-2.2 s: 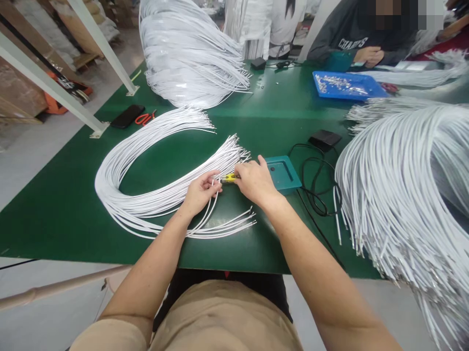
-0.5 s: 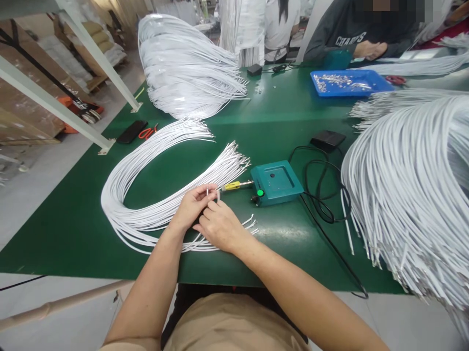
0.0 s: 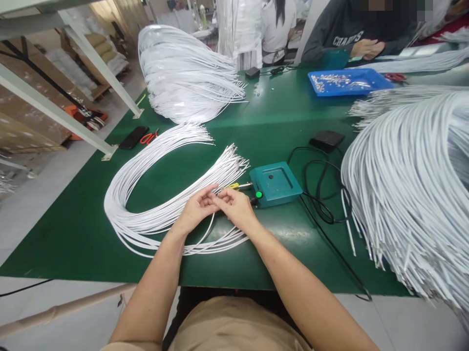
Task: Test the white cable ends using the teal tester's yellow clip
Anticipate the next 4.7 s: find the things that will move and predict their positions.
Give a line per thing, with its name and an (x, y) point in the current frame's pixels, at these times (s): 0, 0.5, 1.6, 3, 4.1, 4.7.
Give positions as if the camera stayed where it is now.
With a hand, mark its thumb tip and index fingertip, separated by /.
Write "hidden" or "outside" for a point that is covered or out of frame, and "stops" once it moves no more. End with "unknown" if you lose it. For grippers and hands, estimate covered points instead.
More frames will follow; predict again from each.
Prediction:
teal tester box: (276, 184) (276, 184) (276, 184) (276, 184) (287, 186) (274, 187)
left hand: (220, 206)/(218, 186) (221, 207)/(219, 188) (221, 204)/(219, 186) (221, 196)/(221, 184) (218, 199)/(214, 182) (223, 208)/(223, 190)
right hand: (215, 197)/(219, 200) (214, 196)/(219, 201) (222, 188)/(222, 200) (235, 188)/(235, 191) (246, 177)/(248, 167) (301, 172)/(291, 168)

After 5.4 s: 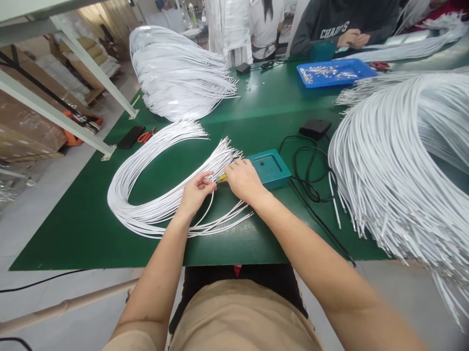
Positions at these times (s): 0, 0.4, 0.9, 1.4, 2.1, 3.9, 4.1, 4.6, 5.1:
teal tester box: (269, 169) (269, 169) (269, 169) (257, 173) (265, 171) stops
small bunch of white cables: hidden hidden hidden hidden hidden (184, 165) (187, 181) (173, 165) (198, 196)
single white cable: (206, 212) (208, 209) (209, 209) (205, 213) (215, 223) hidden hidden hidden hidden
left hand: (218, 185)/(214, 173) (218, 185)/(216, 174) (219, 185)/(217, 175) (214, 185)/(211, 174) (211, 235)/(208, 215) (200, 164)/(204, 163) (199, 162)/(198, 163) (175, 139)/(181, 144) (216, 188)/(214, 185)
right hand: (227, 174)/(227, 176) (230, 175)/(231, 179) (234, 169)/(231, 161) (249, 158)/(253, 149) (286, 158)/(278, 161) (288, 159)/(279, 165) (287, 160)/(279, 164) (288, 160)/(280, 165) (226, 169)/(226, 177)

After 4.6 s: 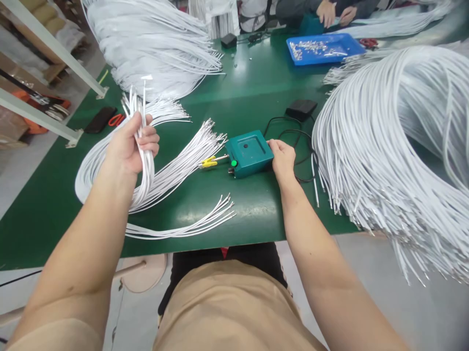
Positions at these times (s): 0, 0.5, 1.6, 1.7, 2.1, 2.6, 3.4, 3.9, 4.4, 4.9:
small bunch of white cables: (143, 146) (176, 180) (178, 176) (175, 175) (180, 178) (178, 177) (177, 180) (177, 181) (183, 174) (187, 174)
left hand: (143, 115)/(150, 120) (194, 170)/(193, 168) (195, 165)/(192, 166) (195, 166)/(191, 166) (199, 172)/(194, 168) (197, 171)/(190, 170) (190, 169)/(193, 160) (191, 170)/(193, 161) (197, 165)/(195, 157) (200, 169)/(200, 160)
right hand: (272, 139)/(264, 145) (203, 149)/(204, 158) (189, 159)/(190, 162) (188, 159)/(190, 165) (188, 154)/(196, 168) (192, 156)/(197, 168) (194, 166)/(194, 174) (193, 165)/(192, 171) (214, 157)/(214, 161) (215, 157)/(214, 160)

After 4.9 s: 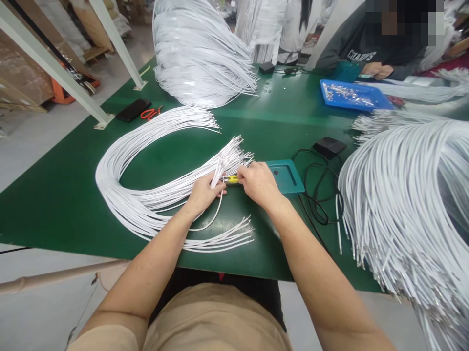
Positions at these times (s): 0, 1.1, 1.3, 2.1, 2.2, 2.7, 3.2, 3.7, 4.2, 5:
yellow test clip: (232, 179) (240, 174) (240, 174) (240, 174) (240, 174) (240, 174) (240, 174) (240, 174) (240, 174) hidden
left hand: (225, 185)/(226, 175) (221, 181)/(222, 177) (223, 183)/(222, 179) (225, 181)/(217, 182) (225, 181)/(217, 182) (225, 185)/(217, 184) (222, 183)/(215, 183) stops
right hand: (243, 177)/(241, 180) (206, 234)/(210, 235) unknown

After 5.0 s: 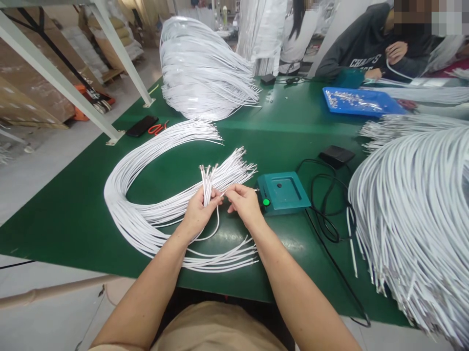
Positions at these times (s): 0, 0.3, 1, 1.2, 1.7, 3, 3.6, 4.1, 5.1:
small bunch of white cables: (205, 201) (204, 200) (209, 202) (211, 202) (212, 201) (207, 204) (214, 209) (209, 205) (210, 204)
left hand: (221, 196)/(217, 195) (220, 195)/(214, 196) (227, 200)/(226, 188) (229, 198)/(227, 187) (227, 198)/(226, 187) (223, 200)/(224, 189) (228, 204)/(228, 205) (228, 202)/(219, 202) (228, 201)/(217, 203)
right hand: (227, 193)/(226, 199) (228, 187)/(222, 190) (234, 192)/(235, 194) (245, 192)/(243, 193) (245, 189)/(243, 192) (213, 220)/(219, 230) (230, 191)/(230, 195) (227, 192)/(229, 196) (225, 191)/(224, 195)

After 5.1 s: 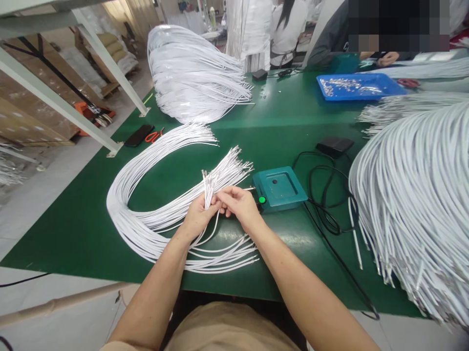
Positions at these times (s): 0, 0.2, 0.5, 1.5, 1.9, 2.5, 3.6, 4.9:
left hand: (223, 202)/(213, 205) (220, 200)/(212, 203) (221, 203)/(221, 187) (224, 198)/(222, 187) (224, 201)/(224, 190) (222, 200)/(219, 188) (221, 202)/(219, 197) (220, 201)/(212, 204)
right hand: (218, 193)/(218, 196) (222, 193)/(218, 194) (224, 194)/(222, 202) (242, 191)/(238, 192) (241, 190)/(238, 193) (244, 186)/(244, 174) (221, 198)/(224, 202) (222, 194)/(221, 198)

